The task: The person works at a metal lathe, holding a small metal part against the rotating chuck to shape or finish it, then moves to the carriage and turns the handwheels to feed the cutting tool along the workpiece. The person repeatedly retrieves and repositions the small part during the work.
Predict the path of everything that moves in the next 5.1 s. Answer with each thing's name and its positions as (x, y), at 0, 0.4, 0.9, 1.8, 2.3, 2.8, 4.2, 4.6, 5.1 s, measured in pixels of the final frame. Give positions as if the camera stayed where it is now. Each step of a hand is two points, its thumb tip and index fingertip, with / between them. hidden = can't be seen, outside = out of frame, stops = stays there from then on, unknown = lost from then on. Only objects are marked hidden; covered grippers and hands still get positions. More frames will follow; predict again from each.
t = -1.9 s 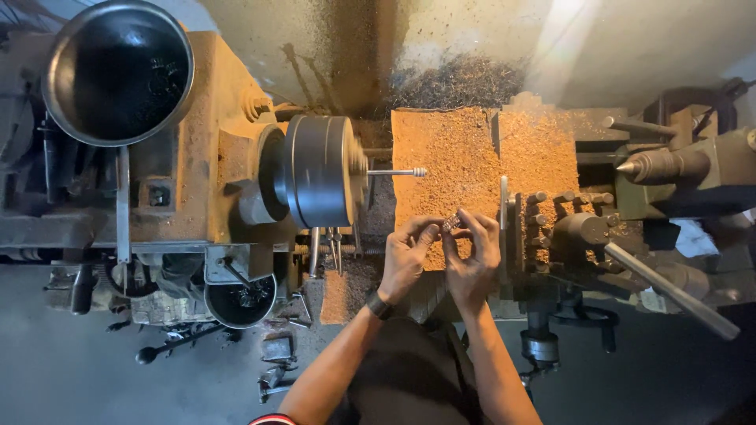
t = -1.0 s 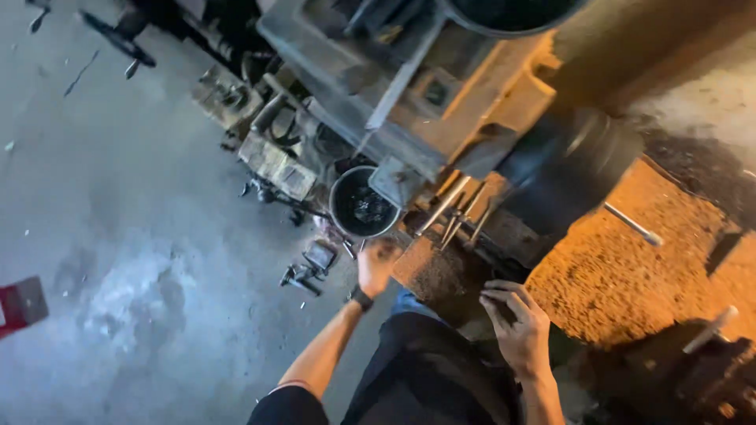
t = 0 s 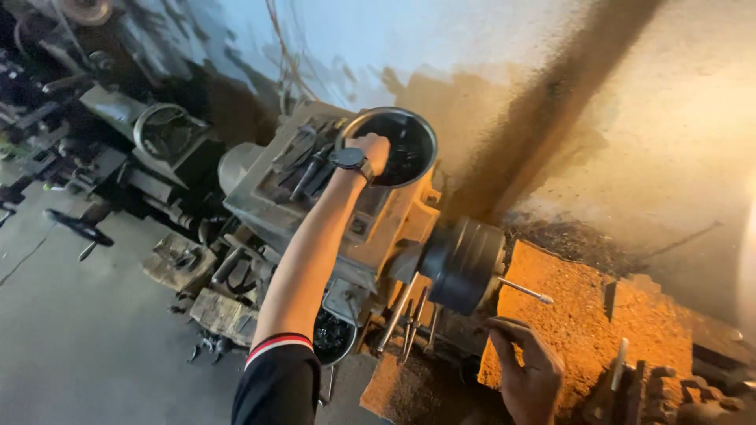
small metal ring: hidden hidden (549, 371) (549, 298) (551, 299) hidden hidden hidden hidden
left hand: (377, 153)/(377, 153) (450, 242)/(446, 241) (553, 376)/(559, 363) (543, 300)/(551, 289) (543, 298)/(549, 287) stops
right hand: (494, 329)/(496, 322) (539, 345)/(530, 335) (555, 384)/(549, 372) (549, 303)/(544, 295) (551, 300)/(543, 296) (547, 299)/(538, 300) stops

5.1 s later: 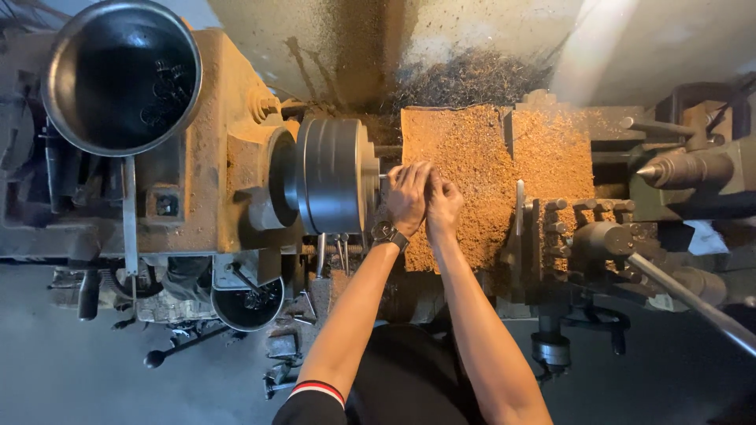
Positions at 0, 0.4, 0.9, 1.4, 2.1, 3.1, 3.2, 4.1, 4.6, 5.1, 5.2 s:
small metal ring: hidden hidden hidden (436, 174) hidden (435, 174) (435, 175) (435, 171) (460, 218) (449, 259) (450, 260)
left hand: (426, 176)/(428, 162) (426, 175)/(428, 161) (429, 178)/(431, 163) (428, 176)/(430, 162) (429, 175)/(430, 159) (428, 177)/(428, 162) (428, 176)/(429, 162) (427, 177)/(428, 160) (428, 233)/(435, 225) (429, 251)/(444, 251) (430, 256)/(446, 257)
right hand: (436, 173)/(426, 180) (435, 174)/(425, 180) (436, 176)/(426, 180) (437, 177)/(429, 175) (437, 173)/(428, 177) (435, 176)/(428, 178) (432, 178)/(429, 173) (434, 172)/(428, 172) (451, 223)/(466, 207) (440, 263)/(459, 244) (440, 267)/(457, 246)

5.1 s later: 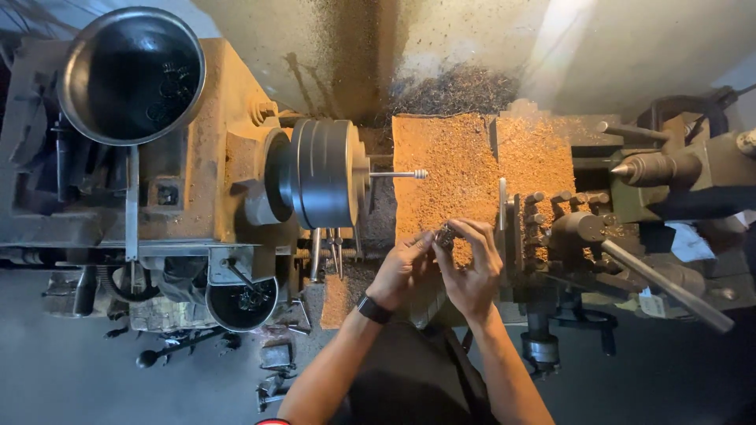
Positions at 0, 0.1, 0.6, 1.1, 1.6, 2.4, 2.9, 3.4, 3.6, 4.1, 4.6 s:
small metal ring: (444, 235) (446, 236) (443, 215) (429, 170) (429, 168) (429, 167) (429, 168) (432, 168) (433, 169) hidden hidden
left hand: (427, 235)/(441, 235) (428, 238)/(442, 238) (432, 232)/(436, 214) (422, 173)/(424, 159) (422, 170)/(424, 155) (424, 168)/(426, 156) (424, 171)/(427, 158) (423, 172)/(427, 156) (423, 169)/(428, 155) (421, 171)/(428, 157) (426, 188)/(428, 169)
right hand: (436, 240)/(453, 220) (436, 244)/(451, 222) (452, 218)/(446, 211) (429, 173)/(428, 170) (430, 171)/(425, 167) (431, 172)/(425, 172) (431, 173)/(425, 169) (432, 170)/(426, 168) (431, 169)/(423, 172) (433, 170)/(427, 174) (445, 167)/(437, 175)

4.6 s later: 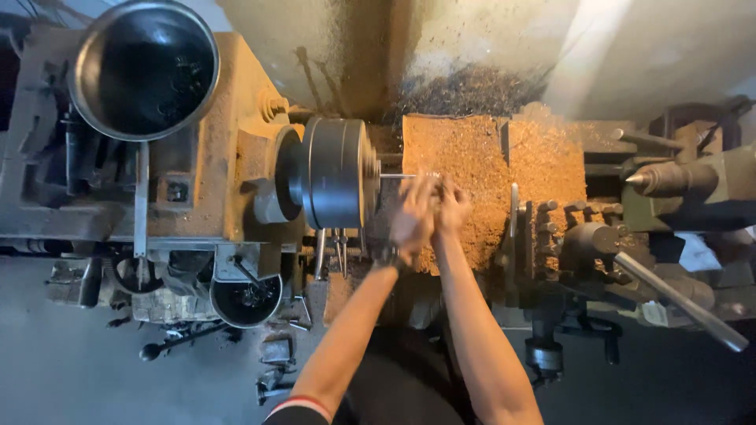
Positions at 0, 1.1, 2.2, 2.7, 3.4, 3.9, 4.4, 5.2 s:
small metal ring: hidden hidden hidden (145, 88) (417, 263) (445, 240) (433, 184) hidden
left hand: (428, 198)/(432, 178) (339, 337)/(341, 327) (129, 118)/(127, 110) (147, 105)/(135, 87) (409, 282)/(403, 242) (448, 256)/(440, 230) (429, 200)/(430, 170) (427, 183)/(432, 166)
right hand: (448, 178)/(440, 184) (383, 302)/(377, 280) (354, 285)/(352, 265) (397, 264)/(399, 246) (446, 267)/(445, 250) (455, 245)/(446, 235) (434, 188)/(430, 183) (436, 181)/(432, 179)

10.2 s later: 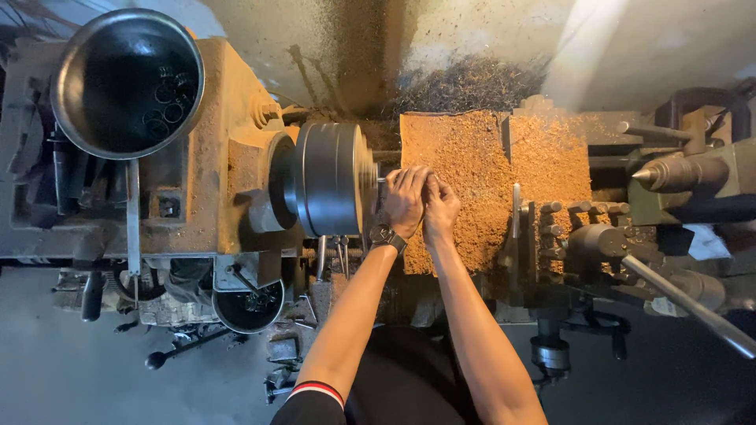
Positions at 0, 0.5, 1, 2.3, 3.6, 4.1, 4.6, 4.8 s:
small metal ring: hidden (432, 175) hidden (451, 197) (433, 175) (430, 205) (425, 250) (405, 268)
left hand: (423, 178)/(427, 165) (424, 176)/(427, 163) (429, 210)/(427, 191) (431, 220)/(437, 204) (426, 177)/(428, 164) (427, 187)/(427, 165) (413, 259)/(418, 248) (394, 283)/(396, 272)
right hand: (433, 176)/(425, 180) (433, 178)/(426, 174) (452, 182)/(445, 191) (450, 203)/(445, 196) (430, 177)/(422, 182) (441, 176)/(437, 187) (417, 260)/(433, 239) (404, 285)/(420, 256)

